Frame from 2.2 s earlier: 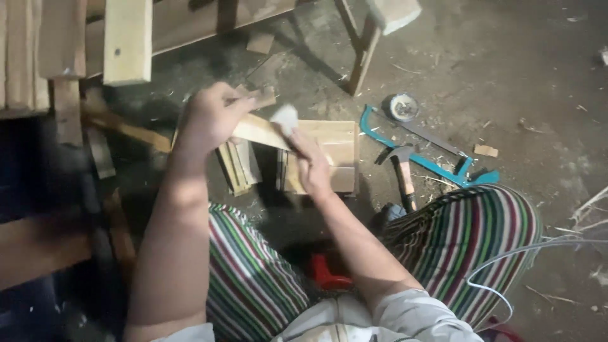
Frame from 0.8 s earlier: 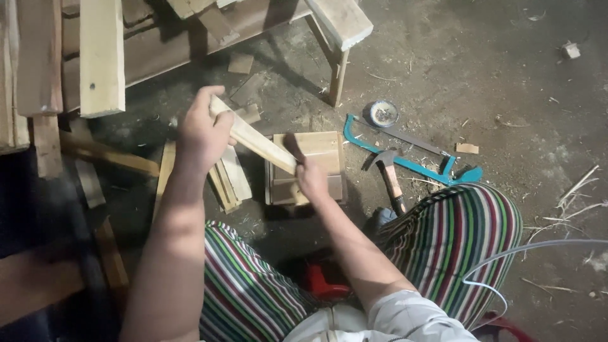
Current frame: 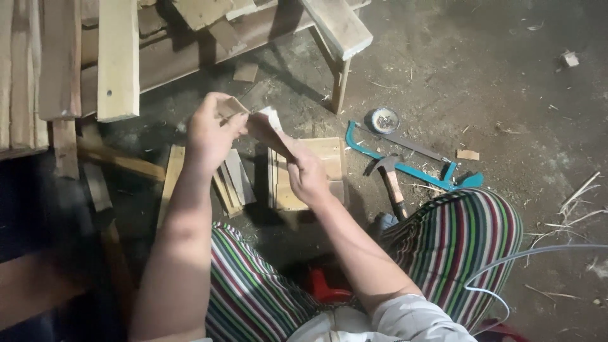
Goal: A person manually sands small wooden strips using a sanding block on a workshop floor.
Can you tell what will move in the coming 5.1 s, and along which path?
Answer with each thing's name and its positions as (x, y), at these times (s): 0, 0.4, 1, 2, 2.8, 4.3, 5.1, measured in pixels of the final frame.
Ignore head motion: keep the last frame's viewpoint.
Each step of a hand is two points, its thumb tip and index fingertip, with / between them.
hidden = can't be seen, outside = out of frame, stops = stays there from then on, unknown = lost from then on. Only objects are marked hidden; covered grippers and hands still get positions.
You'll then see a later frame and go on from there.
pale wooden strip: (261, 133) (275, 139) (278, 173) (292, 156) (257, 145) (254, 136) (250, 142)
folded gray-white sandpaper pad: (269, 128) (302, 150) (295, 151) (318, 165) (303, 167) (270, 134) (256, 111)
left hand: (244, 116)/(233, 101) (250, 125)/(240, 99) (270, 135)/(268, 118) (271, 122)/(278, 103) (194, 101)/(229, 90) (205, 95)/(220, 100) (229, 91)/(238, 89)
right hand: (293, 159)/(278, 138) (304, 174)/(304, 162) (287, 180)/(284, 148) (311, 166)/(310, 164) (309, 178)/(300, 157) (277, 165)/(269, 131) (261, 138)/(255, 106)

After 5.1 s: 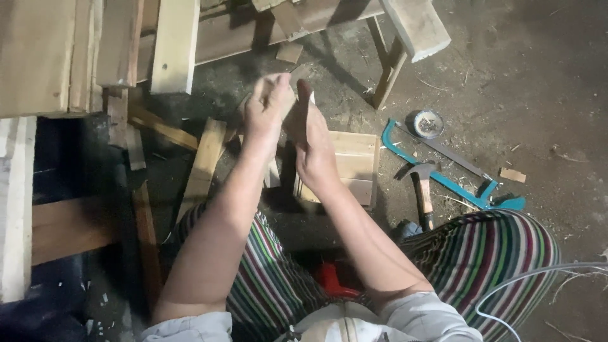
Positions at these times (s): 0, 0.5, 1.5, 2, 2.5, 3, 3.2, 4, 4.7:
pale wooden strip: (291, 131) (289, 135) (301, 135) (305, 134) (311, 137) (313, 142) (314, 143) (308, 137) (312, 142)
folded gray-white sandpaper pad: (305, 101) (316, 149) (363, 171) stops
left hand: (281, 77)/(287, 77) (251, 73)/(274, 69) (285, 84)/(309, 84) (294, 87)/(316, 86) (303, 92)/(323, 91) (306, 90)/(328, 92) (301, 88)/(324, 89) (298, 89)/(319, 90) (298, 83)/(323, 85)
right hand: (302, 128)/(302, 96) (316, 168)/(316, 142) (311, 147)/(313, 139) (315, 145)/(315, 143) (322, 145)/(320, 146) (333, 145)/(333, 143) (341, 144)/(341, 141) (318, 144)/(318, 145) (346, 141)/(348, 137)

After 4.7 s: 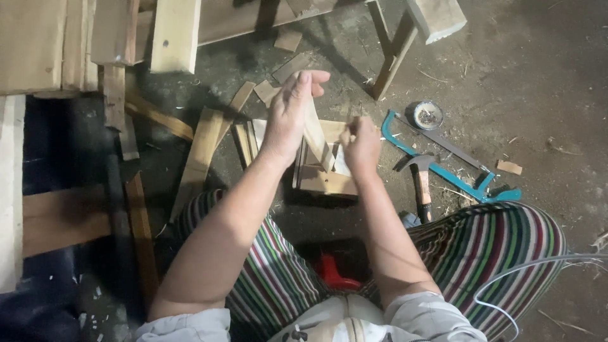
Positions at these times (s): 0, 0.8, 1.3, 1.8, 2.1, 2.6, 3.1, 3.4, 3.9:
pale wooden strip: (315, 133) (297, 125) (326, 133) (304, 126) (309, 127) (296, 125) (289, 118) (304, 106) (306, 107)
folded gray-white sandpaper pad: (343, 161) (357, 142) (311, 70) (353, 147) (305, 107) (321, 130) (358, 139) (334, 60) (355, 106)
left hand: (303, 71)/(327, 74) (252, 68)/(280, 66) (276, 67)/(292, 48) (261, 70)/(272, 58) (252, 67)/(266, 61) (235, 67)/(247, 64) (257, 76)/(224, 72) (286, 79)/(272, 68) (278, 81)/(275, 79)
right hand: (347, 133)/(349, 130) (354, 154)/(353, 145) (309, 120)/(310, 102) (340, 158)/(339, 147) (296, 151)/(291, 120) (321, 151)/(316, 135) (349, 147)/(348, 141) (308, 112)/(308, 84) (326, 124)/(327, 101)

